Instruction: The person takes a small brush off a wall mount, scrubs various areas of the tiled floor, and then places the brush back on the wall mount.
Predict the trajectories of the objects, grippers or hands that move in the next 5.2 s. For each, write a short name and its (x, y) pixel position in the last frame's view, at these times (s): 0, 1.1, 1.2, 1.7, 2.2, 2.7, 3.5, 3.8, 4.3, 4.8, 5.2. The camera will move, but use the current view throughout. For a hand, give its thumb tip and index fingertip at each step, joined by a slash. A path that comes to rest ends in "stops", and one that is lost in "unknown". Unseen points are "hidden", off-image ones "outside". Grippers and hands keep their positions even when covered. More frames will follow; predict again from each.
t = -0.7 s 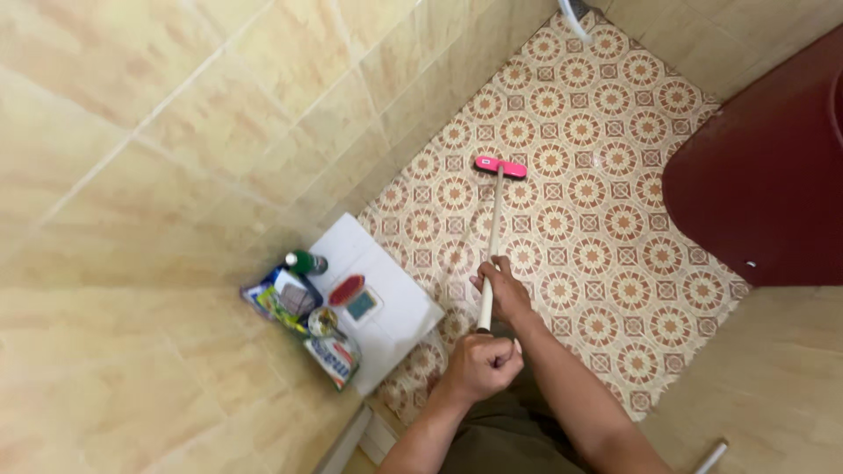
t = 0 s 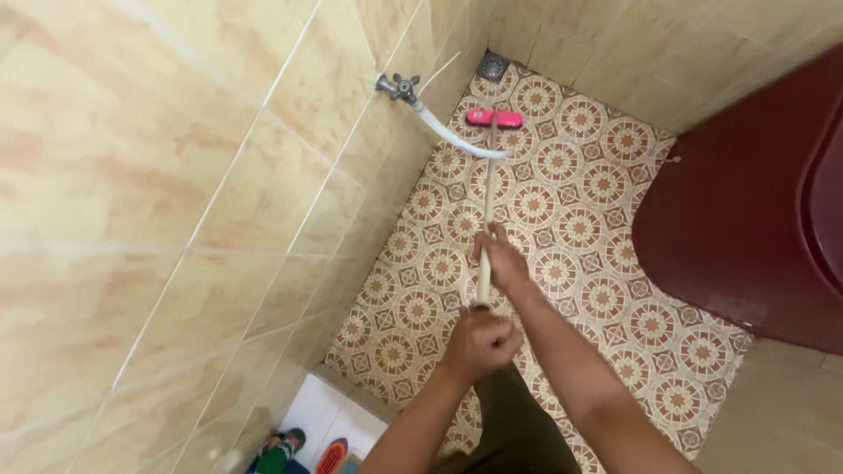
long-handled floor brush with pink head: (489, 204) (516, 349) (524, 351) (573, 225) (599, 207) (620, 442) outside outside outside outside hidden
left hand: (516, 334)/(495, 350) outside outside (659, 369)/(636, 386) (694, 333)/(679, 350) outside outside outside outside unknown
right hand: (474, 254)/(477, 243) (489, 409)/(497, 394) (498, 407)/(505, 394) (554, 273)/(557, 266) (578, 244)/(582, 228) outside outside outside outside outside unknown

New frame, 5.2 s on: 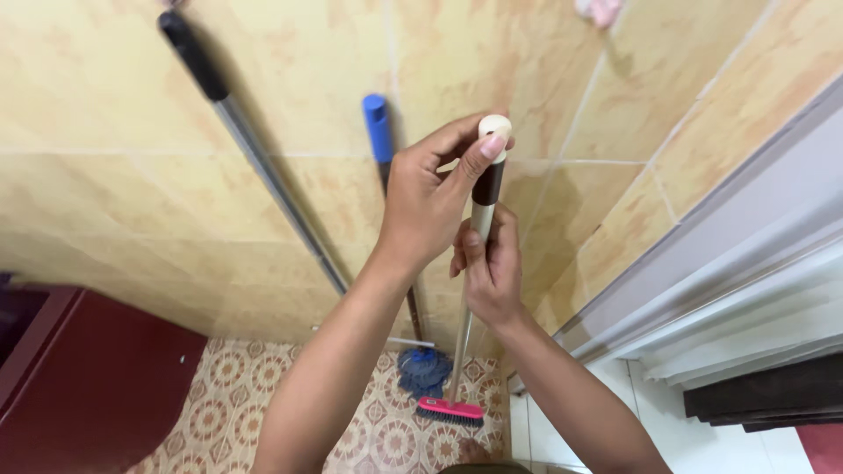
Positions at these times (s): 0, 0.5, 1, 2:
long-handled floor brush with pink head: (472, 279) (522, 206) (514, 199) (465, 271)
left hand: (492, 143)/(496, 118) outside outside (438, 141)/(415, 125)
right hand: (471, 235)/(473, 205) (531, 143)/(583, 97) (527, 115)/(573, 70) (497, 197)/(540, 172)

